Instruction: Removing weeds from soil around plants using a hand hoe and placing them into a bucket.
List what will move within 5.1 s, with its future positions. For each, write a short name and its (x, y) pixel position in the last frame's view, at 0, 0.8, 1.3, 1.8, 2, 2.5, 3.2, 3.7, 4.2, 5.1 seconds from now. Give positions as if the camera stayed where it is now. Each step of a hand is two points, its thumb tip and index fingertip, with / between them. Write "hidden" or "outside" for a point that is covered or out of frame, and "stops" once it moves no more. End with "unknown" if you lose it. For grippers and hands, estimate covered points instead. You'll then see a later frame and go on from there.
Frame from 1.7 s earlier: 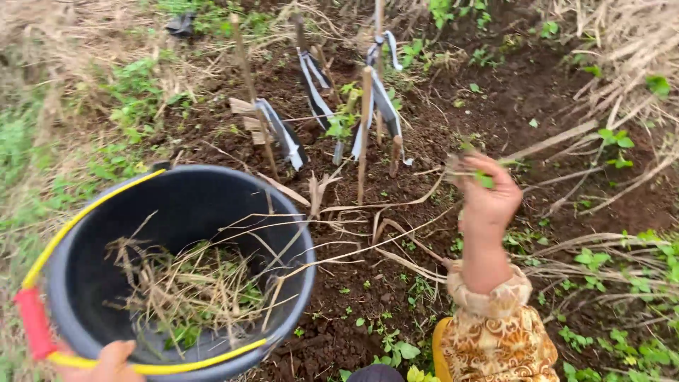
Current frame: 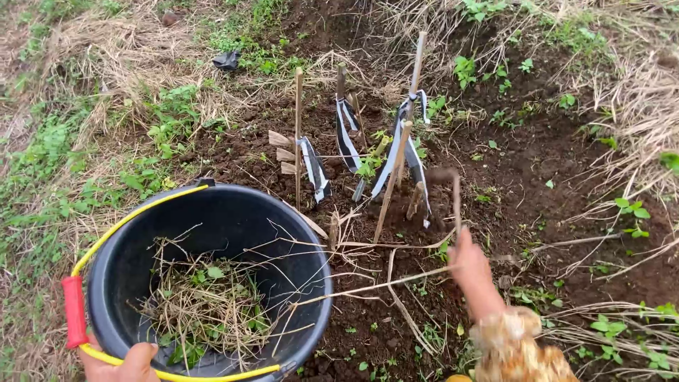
hand hoe with wooden handle: (458, 228) (455, 206) (443, 293) (416, 261) (413, 236) (407, 227) (407, 251) (425, 269) (479, 269) (451, 278)
left hand: (142, 354)/(106, 321) (141, 355)/(103, 324) (147, 350)/(112, 318) (150, 349)/(118, 321) (149, 348)/(115, 317) (148, 350)/(120, 320) (147, 353)/(114, 321) (141, 357)/(110, 328) (176, 340)/(173, 339) (157, 347)/(118, 311)
right hand: (451, 247)/(459, 228) (458, 228)/(458, 198) (428, 326)/(444, 297) (412, 289)/(418, 257) (412, 268)/(418, 238) (404, 256)/(411, 224) (405, 284)/(412, 249) (418, 303)/(428, 267) (462, 283)/(481, 258) (438, 297)/(457, 266)

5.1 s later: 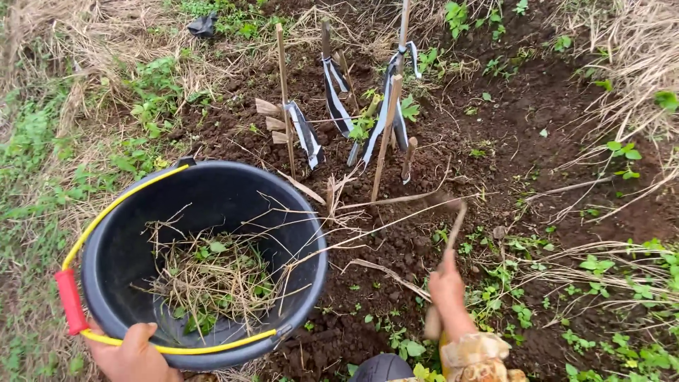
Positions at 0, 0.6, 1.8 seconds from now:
black bucket with yellow handle: (203, 264) (206, 271) (189, 270)
hand hoe with wooden handle: (447, 257) (432, 225) (408, 291)
left hand: (145, 333)/(102, 299) (142, 336)/(106, 309) (128, 335)/(88, 304)
right hand: (433, 276)/(452, 245) (426, 244)/(434, 213) (404, 321)/(410, 283)

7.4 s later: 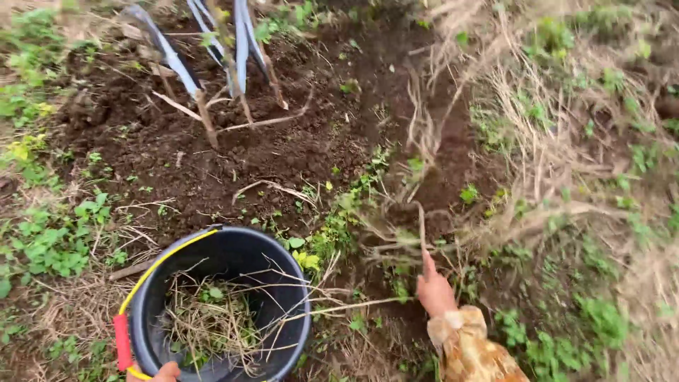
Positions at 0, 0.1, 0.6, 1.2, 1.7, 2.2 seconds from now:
black bucket with yellow handle: (220, 310) (225, 309) (214, 321) (207, 339) (199, 347) (186, 352)
hand hoe with wooden handle: (424, 253) (429, 232) (386, 220) (381, 216) (364, 220) (319, 233)
left hand: (168, 367)/(156, 360) (171, 365)/(158, 354) (148, 371)/(132, 355) outside/(118, 357) outside outside
right hand: (422, 279)/(428, 249) (424, 256)/(432, 227) (379, 243)/(388, 210) (371, 239)/(380, 213) (363, 231)/(363, 219) (321, 255)/(322, 228)

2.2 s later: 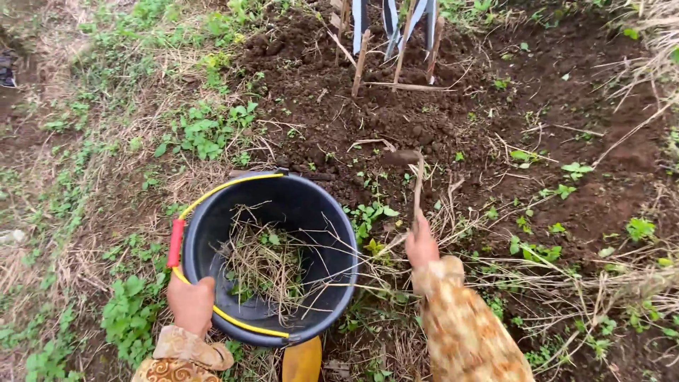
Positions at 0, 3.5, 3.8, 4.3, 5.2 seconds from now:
black bucket with yellow handle: (269, 258) (319, 247) (315, 247) (301, 252) (307, 251)
hand hoe with wooden handle: (416, 210) (551, 193) (535, 238) (643, 263) outside
left hand: (206, 282)/(202, 264) (276, 279)/(258, 209) (264, 265)/(254, 241) (253, 263)/(246, 245) (261, 253)/(253, 241)
right hand: (410, 232)/(420, 206) (538, 208)/(548, 195) (530, 254)/(544, 233) (609, 287)/(643, 268) (550, 283)/(561, 233)

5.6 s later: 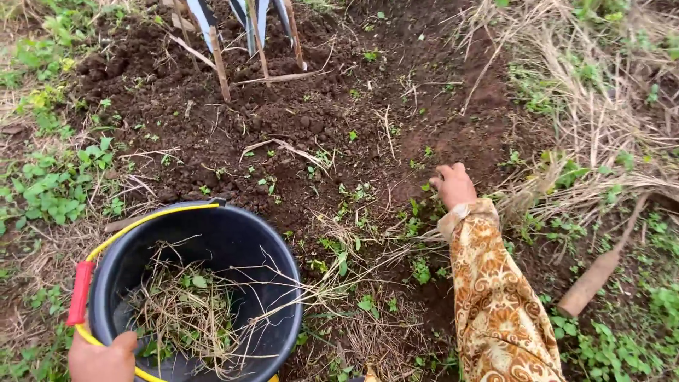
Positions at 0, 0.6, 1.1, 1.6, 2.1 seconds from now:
small tuft of green weeds: hidden hidden (420, 210) (396, 218) (403, 251)
right hand: (430, 186)/(436, 176) (418, 209)/(413, 203) (437, 208)/(430, 202) (410, 220)/(401, 218) (421, 249)/(411, 248)

